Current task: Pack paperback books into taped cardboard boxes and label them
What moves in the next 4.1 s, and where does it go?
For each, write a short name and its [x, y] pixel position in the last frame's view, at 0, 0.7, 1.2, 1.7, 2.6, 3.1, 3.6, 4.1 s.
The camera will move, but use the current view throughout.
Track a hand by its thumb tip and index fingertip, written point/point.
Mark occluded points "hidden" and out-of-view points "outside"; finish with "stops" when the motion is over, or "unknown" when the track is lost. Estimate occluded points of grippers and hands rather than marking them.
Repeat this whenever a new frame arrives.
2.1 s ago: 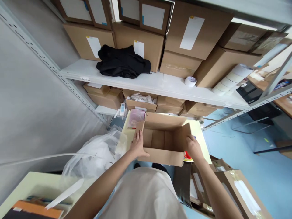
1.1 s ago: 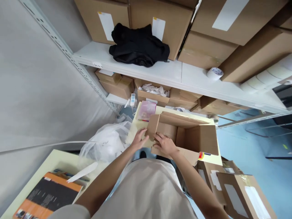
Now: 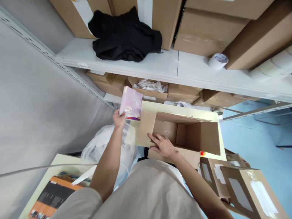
small cardboard shipping box: [179, 136] [177, 141] [175, 138] [176, 136] [177, 131] [176, 130] [176, 129] [175, 126]
pink and purple paperback book: [131, 103] [183, 141] [187, 142] [187, 138] [187, 138] [187, 138] [187, 138] hidden
left hand: [125, 112]/[123, 110] [154, 127]/[155, 120] [169, 128]/[172, 124] [147, 128]/[135, 118] [161, 145]/[162, 131] [150, 150]/[157, 131] [157, 127]/[150, 117] [161, 127]/[155, 115]
right hand: [152, 148]/[148, 135] [187, 154]/[204, 137] [187, 153]/[204, 136] [209, 140]/[215, 134] [187, 126]/[187, 115] [200, 136]/[189, 128] [205, 121]/[207, 113] [190, 126]/[188, 121]

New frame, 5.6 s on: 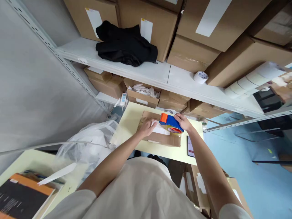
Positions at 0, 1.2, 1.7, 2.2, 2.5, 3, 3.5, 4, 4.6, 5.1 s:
small cardboard shipping box: [159, 130] [159, 129] [160, 130] [153, 126] [149, 124] [147, 123] [145, 124] [147, 123] [145, 124] [150, 128]
blue and orange tape dispenser: [171, 123] [175, 127] [176, 128] [192, 133] [181, 129] [181, 130] [175, 130] [177, 140] [177, 144] [177, 144]
left hand: [157, 123]/[158, 120] [140, 122]/[139, 120] [153, 142]/[153, 118] unknown
right hand: [173, 116]/[173, 120] [177, 122]/[178, 125] [176, 122]/[177, 125] [195, 130]/[196, 134] [181, 127]/[181, 130] [181, 128]/[180, 131] [170, 128]/[172, 129] [180, 143]/[179, 144] [157, 143]/[165, 126] [170, 119]/[167, 123]

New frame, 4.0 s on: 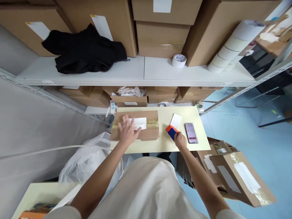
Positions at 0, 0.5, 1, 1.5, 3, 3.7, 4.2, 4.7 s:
small cardboard shipping box: [135, 126] [135, 127] [141, 129] [141, 126] [160, 126] [150, 130] [155, 130] [146, 126]
blue and orange tape dispenser: [172, 133] [171, 137] [171, 137] [169, 133] [183, 134] [169, 160] [165, 159] [166, 146]
left hand: [140, 128]/[132, 117] [107, 126]/[120, 125] [124, 119]/[126, 121] [128, 115]/[121, 111] [180, 125]/[178, 126] [162, 127]/[163, 124] [166, 132]/[169, 126] [157, 120]/[155, 114]
right hand: [176, 134]/[177, 135] [153, 142]/[156, 123] [158, 114]/[158, 118] [167, 122]/[168, 121] [185, 138]/[183, 141] [175, 157]/[169, 161] [170, 155]/[165, 160] [168, 142]/[165, 141]

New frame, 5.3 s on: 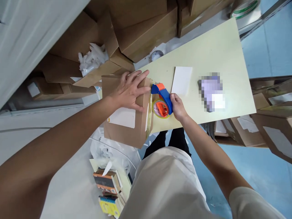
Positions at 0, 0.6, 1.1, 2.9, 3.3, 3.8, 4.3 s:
small cardboard shipping box: [126, 111] [124, 114] [125, 116] [122, 120] [123, 120] [124, 123] [106, 108]
blue and orange tape dispenser: [162, 101] [168, 97] [171, 144] [160, 86] [157, 87] [173, 145] [157, 81]
left hand: [145, 112]/[151, 91] [146, 105]/[151, 85] [148, 99]/[146, 79] [135, 110]/[122, 87] [143, 109]/[135, 83] [144, 110]/[134, 82] [126, 103]/[107, 81]
right hand: [171, 94]/[167, 98] [170, 101]/[166, 92] [177, 148]/[169, 127] [160, 88]/[159, 78] [162, 97]/[156, 81] [177, 157]/[178, 138] [158, 91]/[153, 79]

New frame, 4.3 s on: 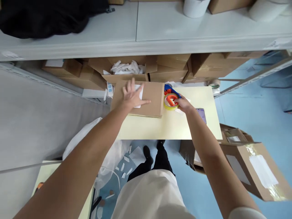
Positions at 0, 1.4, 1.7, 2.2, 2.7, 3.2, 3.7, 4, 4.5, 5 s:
small cardboard shipping box: [138, 99] [132, 95] [134, 107] [134, 107] [134, 107] [143, 116] [146, 113] [145, 113] [144, 110] [144, 111]
blue and orange tape dispenser: [172, 98] [169, 127] [195, 78] [165, 13] [167, 14] stops
left hand: [150, 102]/[143, 84] [157, 100]/[150, 82] [163, 103]/[153, 89] [134, 112]/[125, 102] [115, 113]/[113, 110] [118, 115]/[116, 108] [124, 109]/[124, 106] [123, 108]/[117, 100] [167, 99]/[167, 92] [175, 99]/[175, 95]
right hand: [173, 102]/[171, 96] [175, 129]/[167, 120] [218, 90]/[211, 67] [167, 25]/[154, 11] [170, 110]/[172, 91] [172, 119]/[175, 109] [172, 109]/[172, 107] [170, 109]/[171, 106] [180, 111]/[179, 107] [182, 114]/[178, 112]

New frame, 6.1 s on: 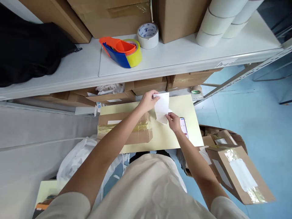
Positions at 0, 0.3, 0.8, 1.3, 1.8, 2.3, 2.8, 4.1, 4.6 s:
white adhesive label sheet: [162, 103] [166, 100] [152, 99] [149, 100] [153, 98] [140, 123] [91, 161] [72, 188] [77, 179]
folded stack of white labels: [162, 117] [163, 120] [165, 116] [163, 115] [163, 115] [157, 122] [146, 133] stops
left hand: [159, 99]/[159, 95] [164, 112]/[169, 115] [163, 110]/[162, 114] [162, 107]/[160, 110] [160, 95]/[160, 91] [132, 126]/[135, 119] [107, 165]/[115, 157] [95, 183]/[103, 178] [78, 162]/[84, 162]
right hand: [166, 115]/[165, 115] [165, 115]/[163, 118] [164, 115]/[162, 116] [162, 116]/[163, 113] [165, 116]/[170, 110] [148, 127]/[157, 114] [116, 164]/[109, 158] [108, 177]/[112, 172] [119, 165]/[124, 163]

